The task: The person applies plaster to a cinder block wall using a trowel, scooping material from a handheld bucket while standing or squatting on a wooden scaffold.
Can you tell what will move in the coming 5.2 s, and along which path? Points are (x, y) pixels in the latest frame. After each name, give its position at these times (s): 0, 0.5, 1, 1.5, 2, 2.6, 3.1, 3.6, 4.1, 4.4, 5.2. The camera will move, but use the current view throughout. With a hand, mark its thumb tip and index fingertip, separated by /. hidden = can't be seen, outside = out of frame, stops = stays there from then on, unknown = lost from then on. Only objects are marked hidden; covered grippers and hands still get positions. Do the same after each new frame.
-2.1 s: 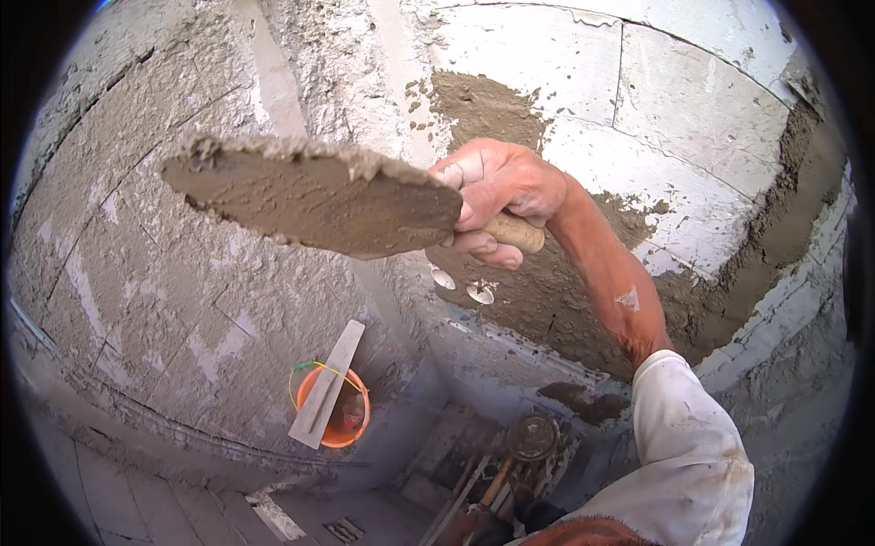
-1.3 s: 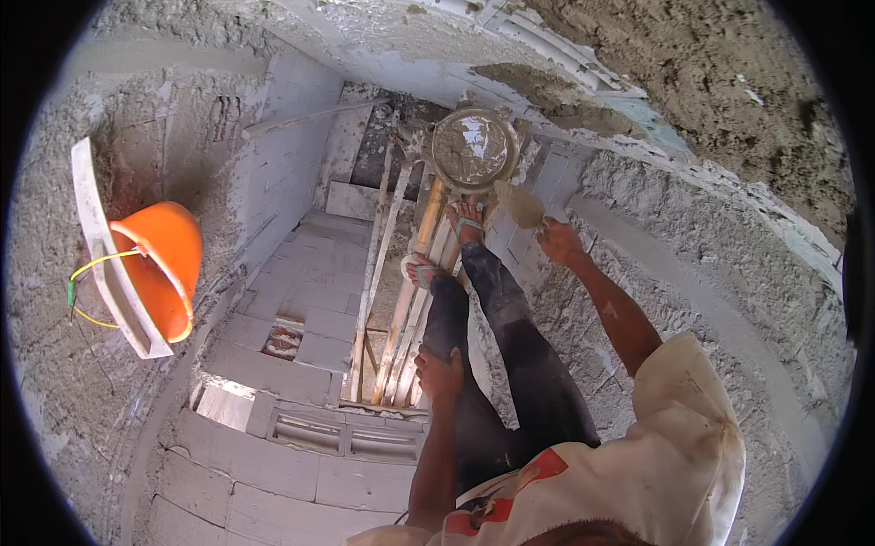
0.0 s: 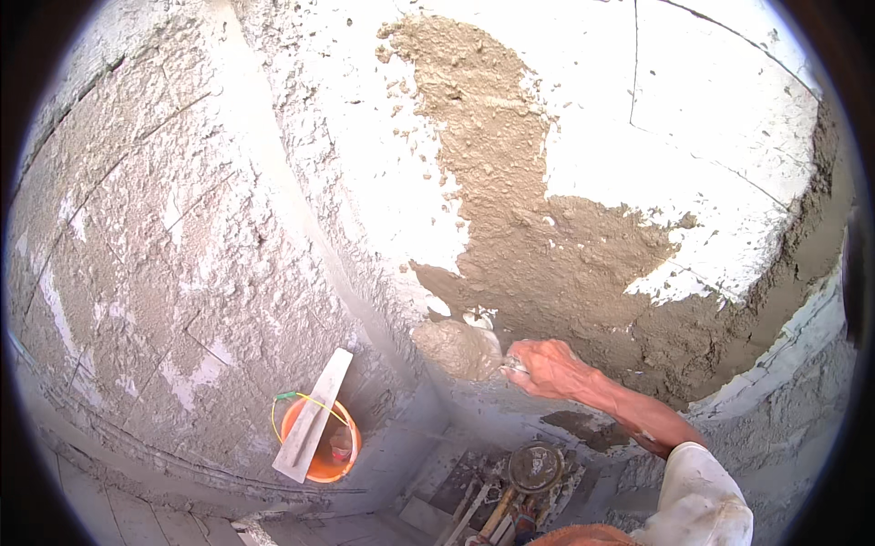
steel trowel with wooden handle: (468, 352) outside (588, 528) (555, 463) (532, 479) (498, 389) (184, 43) (581, 444) (574, 489) (552, 481) (538, 455)
left hand: (496, 535)/(476, 528) (479, 539)/(464, 530) outside outside outside (500, 542)/(481, 537) (477, 533)/(469, 533) outside outside stops
right hand: (509, 372)/(517, 358) outside/(384, 26) (583, 541)/(589, 545) (573, 466)/(572, 461) (552, 492)/(557, 486) (536, 406)/(540, 392) (308, 3)/(330, 46) (586, 452)/(589, 462) (581, 498)/(588, 498) (565, 484)/(569, 481) (552, 470)/(560, 465)

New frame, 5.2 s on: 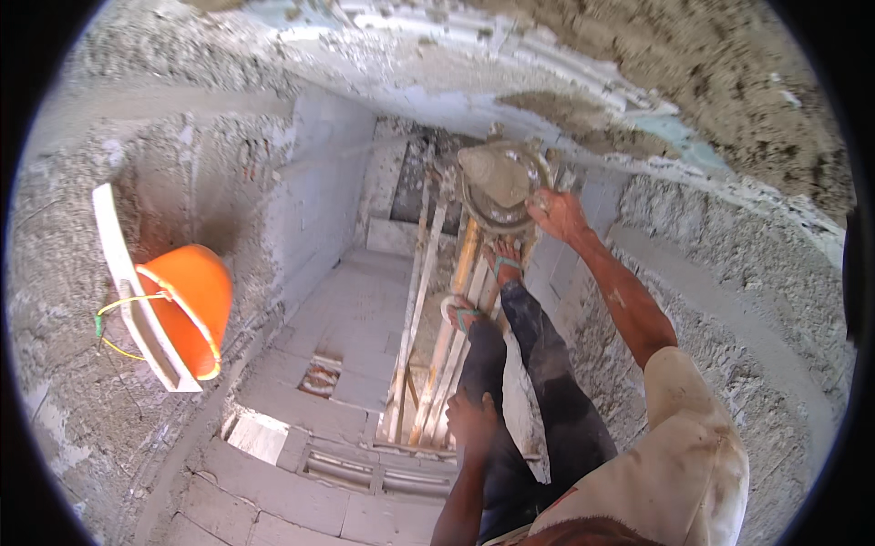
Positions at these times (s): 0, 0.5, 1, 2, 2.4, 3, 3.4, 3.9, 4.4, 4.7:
steel trowel with wooden handle: (500, 179) hidden hidden (589, 372) (588, 363) (531, 274) (460, 425) outside hidden hidden
plaster-coated mortar bucket: (506, 186) (506, 186) (506, 186) (506, 186) (505, 182) (477, 328) (424, 497) (401, 519) (405, 498) (412, 543)
left hand: (489, 396)/(461, 387) (443, 361)/(427, 349) (429, 384)/(427, 379) (479, 250)/(465, 248) (493, 216)/(484, 204) (460, 364)/(446, 347) (422, 475)/(400, 458) (381, 492)/(365, 471) (388, 484)/(370, 461) (392, 504)/(378, 493)

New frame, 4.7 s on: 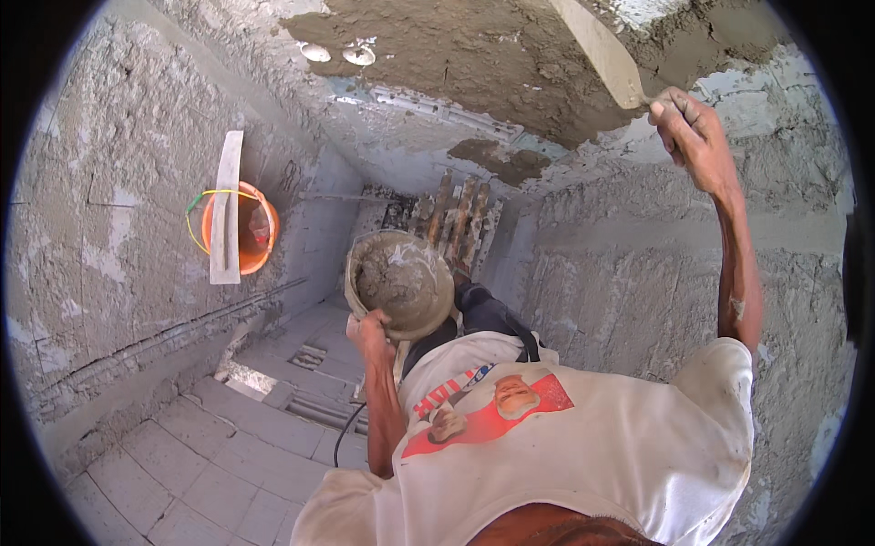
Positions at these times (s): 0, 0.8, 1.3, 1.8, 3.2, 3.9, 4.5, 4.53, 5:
steel trowel with wooden handle: (611, 64) (456, 268) (519, 236) (669, 65) outside (472, 234) (434, 259) (431, 245) hidden
plaster-coated mortar bucket: (399, 284) (434, 263) (417, 282) (420, 279) (413, 295) (430, 264) (426, 298) (426, 292) (406, 291)
left hand: (382, 313)/(374, 304) (410, 292)/(398, 278) (392, 311)/(381, 302) (399, 307)/(386, 300) (400, 321)/(388, 315) (414, 295)/(400, 281) (409, 309)/(394, 302) (404, 309)/(390, 302) (395, 323)/(381, 316)
right hand: (655, 107)/(665, 127) (490, 291)/(495, 278) (590, 252)/(596, 251) (706, 113)/(707, 128) outside (512, 258)/(511, 244) (483, 262)/(485, 243) (480, 249)/(481, 228) unknown

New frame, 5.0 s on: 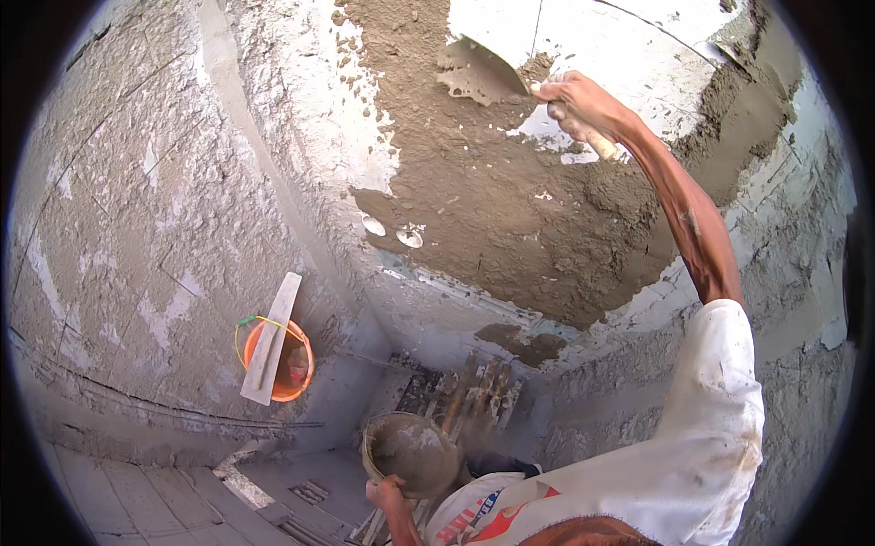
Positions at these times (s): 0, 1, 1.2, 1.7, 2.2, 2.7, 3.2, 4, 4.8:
steel trowel with wooden handle: (509, 76) (451, 428) (444, 429) (353, 357) (554, 167) (474, 418) (472, 407) (422, 399) (389, 270)
plaster-coated mortar bucket: (410, 456) (441, 420) (431, 425) (399, 453) (402, 461) (425, 431) (427, 428) (405, 437) (392, 474)
left hand: (398, 482)/(385, 476) (423, 443)/(411, 430) (413, 449)/(399, 439) (387, 475)/(375, 471) (393, 484)/(381, 478) (406, 456)/(395, 444) (410, 454)/(395, 444) (393, 463)/(381, 456) (381, 492)/(370, 488)
right hand: (540, 91)/(544, 109) (479, 444)/(480, 432) (476, 449)/(479, 439) (434, 363)/(432, 344) (558, 202)/(556, 218) (505, 436)/(507, 426) (501, 437)/(501, 430) (463, 412)/(467, 396) (409, 289)/(411, 305)

